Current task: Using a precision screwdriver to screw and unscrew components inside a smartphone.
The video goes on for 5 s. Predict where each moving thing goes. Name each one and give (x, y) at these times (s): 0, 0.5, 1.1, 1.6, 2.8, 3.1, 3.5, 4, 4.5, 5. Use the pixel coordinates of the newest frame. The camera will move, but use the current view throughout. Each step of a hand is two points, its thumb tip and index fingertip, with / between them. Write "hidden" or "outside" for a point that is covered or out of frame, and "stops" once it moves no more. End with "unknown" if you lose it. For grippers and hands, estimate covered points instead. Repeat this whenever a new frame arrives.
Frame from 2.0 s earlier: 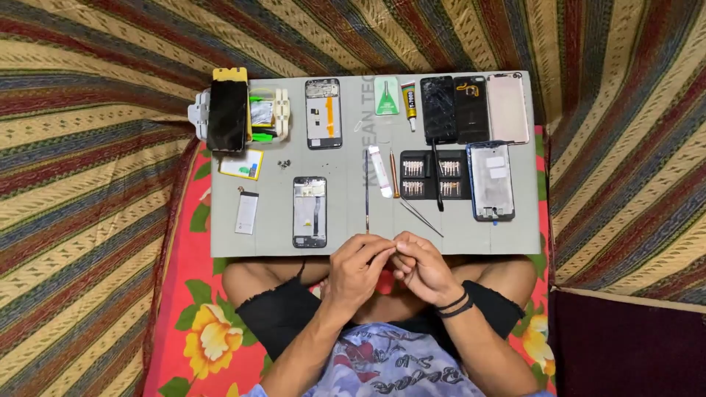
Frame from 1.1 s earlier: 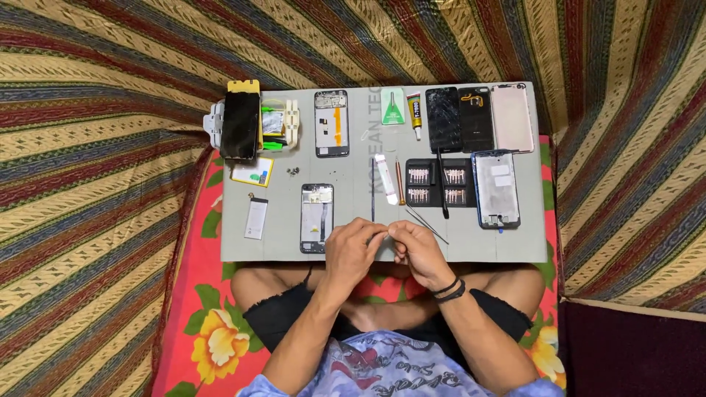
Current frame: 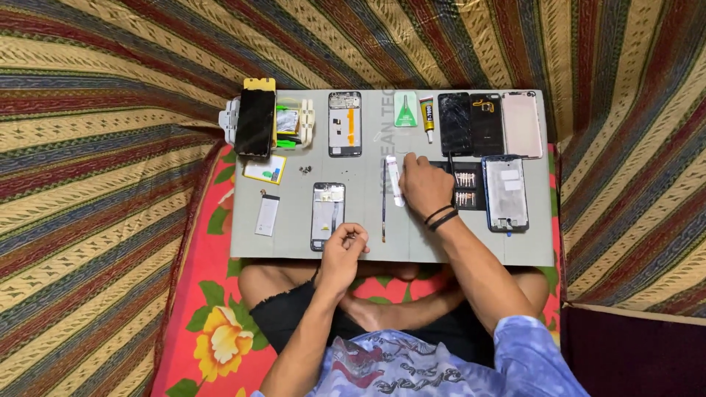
opened smartphone with circuit board and black flex cable: (328, 215) (328, 215) (328, 215) (328, 215) (328, 209) (325, 212) (324, 217) (354, 183) (358, 168) (359, 171)
copper precision screwdriver: (413, 183) (414, 183) (429, 206) (433, 207) (432, 199) (436, 200) (439, 202) (433, 208) (441, 211) (428, 216)
left hand: (364, 236)/(367, 235) (370, 195)/(370, 191) (398, 193)/(400, 190) (402, 193)/(405, 190) (343, 237)/(301, 206) (343, 235)/(303, 207) (329, 224)/(323, 220) (361, 189)/(362, 175) (381, 197)/(375, 159) (381, 199)/(378, 165)
right hand: (408, 173)/(411, 168) (417, 185)/(412, 172) (423, 207)/(423, 196) (425, 203)/(428, 194) (433, 201)/(432, 194) (437, 202)/(436, 195) (439, 205)/(438, 198) (435, 212)/(434, 203) (441, 214)/(436, 203) (424, 215)/(416, 206)

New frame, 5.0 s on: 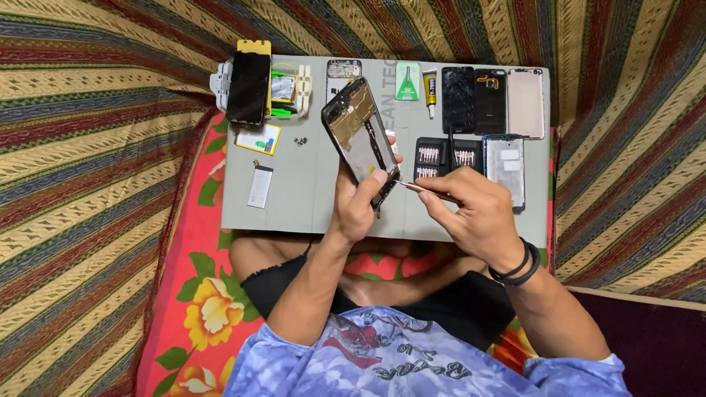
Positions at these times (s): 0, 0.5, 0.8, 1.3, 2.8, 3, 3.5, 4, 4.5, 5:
opened smartphone with circuit board and black flex cable: (361, 142) (372, 141) (372, 140) (378, 141) (383, 144) (382, 144) (381, 143) (395, 142) (393, 143) (389, 141)
copper precision screwdriver: (429, 192) (424, 190) (425, 190) (426, 187) (416, 188) (414, 187) (419, 190) (413, 187) (416, 187) (425, 190)
left hand: (381, 173)/(379, 138) (391, 178)/(390, 142) (392, 174)/(388, 139) (395, 174)/(391, 138) (371, 172)/(408, 130) (371, 170)/(406, 128) (372, 172)/(408, 128) (388, 183)/(415, 127) (376, 168)/(417, 128) (367, 167)/(415, 125)
right hand: (426, 191)/(418, 181) (425, 188)/(416, 183) (423, 187)/(422, 184) (427, 187)/(430, 178) (420, 187)/(429, 184) (420, 184)/(432, 187) (421, 189)/(422, 183) (422, 188)/(417, 195) (420, 186)/(426, 186) (422, 191)/(423, 188)

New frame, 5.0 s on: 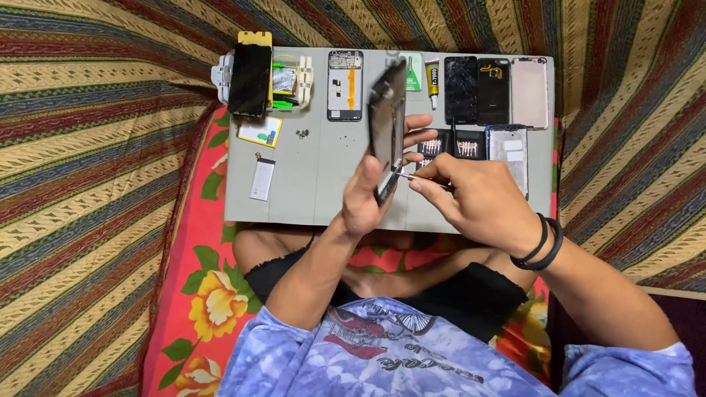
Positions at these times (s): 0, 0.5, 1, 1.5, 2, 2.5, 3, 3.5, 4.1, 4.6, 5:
opened smartphone with circuit board and black flex cable: (387, 131) (376, 128) (379, 135) (368, 135) (304, 174) (307, 178) (306, 178) (305, 177) (304, 154) (322, 138) (329, 138)
copper precision screwdriver: (424, 182) (451, 186) (436, 208) (420, 203) (370, 163) (348, 159) (347, 157) (349, 155) (373, 163) (393, 176) (400, 179)
left hand: (365, 159)/(413, 115) (337, 127)/(404, 113) (349, 139)/(423, 125) (357, 158)/(412, 137) (313, 186)/(320, 175) (316, 193)/(325, 178) (315, 193)/(324, 178) (315, 191)/(323, 176) (312, 163)/(329, 156) (320, 141)/(353, 134) (319, 138)/(362, 132)
right hand: (421, 183)/(422, 180) (432, 190)/(439, 180) (430, 193)/(425, 185) (420, 189)/(411, 178) (369, 167)/(368, 160) (352, 164)/(350, 158) (349, 162)/(349, 156) (352, 159)/(351, 153) (371, 164)/(366, 154) (395, 178)/(388, 168) (402, 179)/(393, 169)

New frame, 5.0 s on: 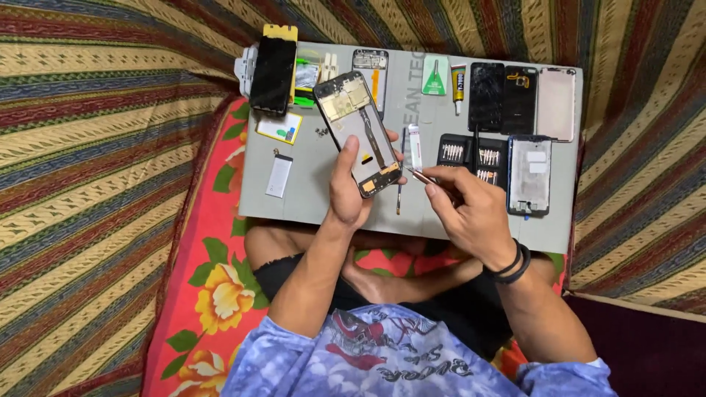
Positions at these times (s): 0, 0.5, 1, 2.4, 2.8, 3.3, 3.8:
opened smartphone with circuit board and black flex cable: (357, 135) (374, 135) (377, 137) (386, 137) (386, 139) stops
copper precision screwdriver: (428, 182) (437, 182) (445, 187) stops
left hand: (348, 134)/(391, 131) (366, 136)/(407, 135) (355, 135)/(404, 135) (365, 137)/(410, 135) (366, 139)/(412, 141) (378, 145)/(417, 144) (371, 140)/(419, 141)
right hand: (430, 183)/(421, 172) (436, 180)/(429, 171) (441, 186)/(435, 175) (437, 187)/(432, 174) (439, 190)/(423, 179) (445, 191)/(424, 175) (448, 192)/(424, 178)

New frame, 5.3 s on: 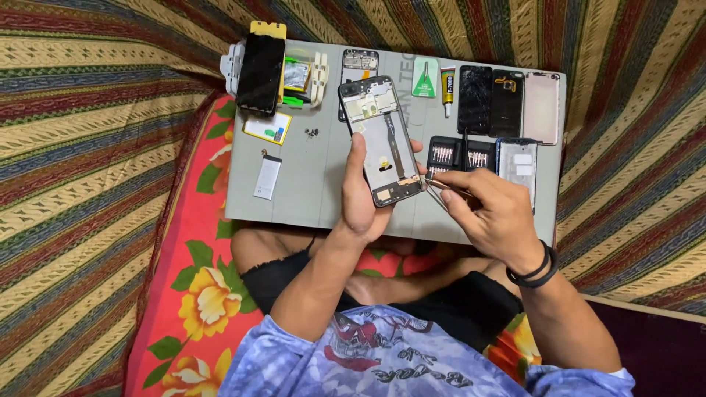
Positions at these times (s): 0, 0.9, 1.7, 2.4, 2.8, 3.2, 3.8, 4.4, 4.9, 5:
opened smartphone with circuit board and black flex cable: (381, 141) (382, 142) (384, 142) (388, 143) (392, 142) (398, 142) (403, 143) (406, 141) (389, 141) (389, 141)
copper precision screwdriver: (447, 189) (442, 187) (441, 189) (442, 190) (443, 190) (445, 189) (430, 187) (435, 186) (448, 181) (449, 181)
left hand: (348, 131)/(404, 136) (349, 128)/(416, 138) (358, 133)/(417, 140) (363, 139)/(419, 147) (373, 142)/(423, 149) (396, 158)/(427, 148) (404, 160)/(421, 149) (407, 157)/(427, 150) (369, 134)/(419, 143) (369, 132)/(419, 141)
right hand: (444, 191)/(432, 178) (442, 184)/(433, 181) (440, 185)/(433, 183) (441, 187)/(432, 184) (443, 185)/(435, 184) (441, 185)/(434, 183) (450, 181)/(439, 180) (453, 180)/(445, 184) (436, 179)/(435, 172) (437, 177)/(435, 170)

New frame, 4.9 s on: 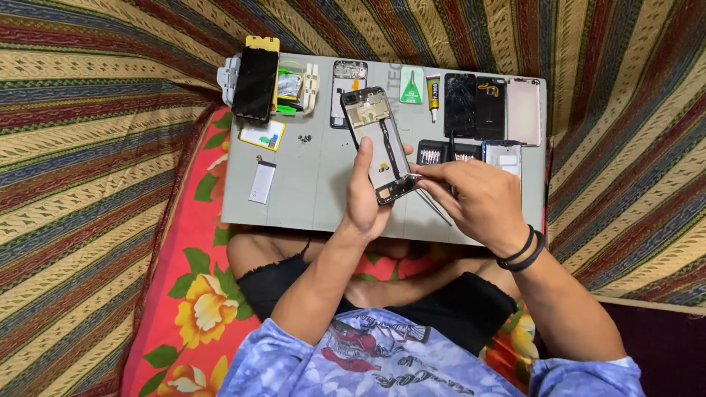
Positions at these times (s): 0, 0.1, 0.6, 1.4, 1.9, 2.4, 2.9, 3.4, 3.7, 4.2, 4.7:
opened smartphone with circuit board and black flex cable: (378, 146) (378, 146) (374, 142) (377, 143) (376, 144) (357, 161) (313, 164) (335, 164) (347, 157) (372, 148) (324, 196)
copper precision screwdriver: (434, 180) (435, 180) (434, 179) (433, 181) (434, 181) (423, 177) (410, 192) (395, 216) (396, 216) (395, 215) (398, 210)
left hand: (359, 139)/(406, 147) (359, 138)/(407, 145) (359, 138)/(401, 140) (358, 134)/(407, 135) (358, 135)/(407, 135) (368, 172)/(373, 160) (325, 172)/(325, 165) (346, 174)/(348, 167) (360, 170)/(369, 156) (384, 161)/(395, 150) (330, 203)/(322, 203)
right hand: (423, 179)/(422, 172) (423, 177)/(421, 171) (421, 177)/(415, 169) (424, 178)/(417, 171) (421, 177)/(415, 171) (419, 176)/(415, 170) (411, 198)/(412, 190) (393, 219)/(393, 214) (399, 215)/(398, 215) (398, 214)/(399, 213) (398, 210)/(402, 209)

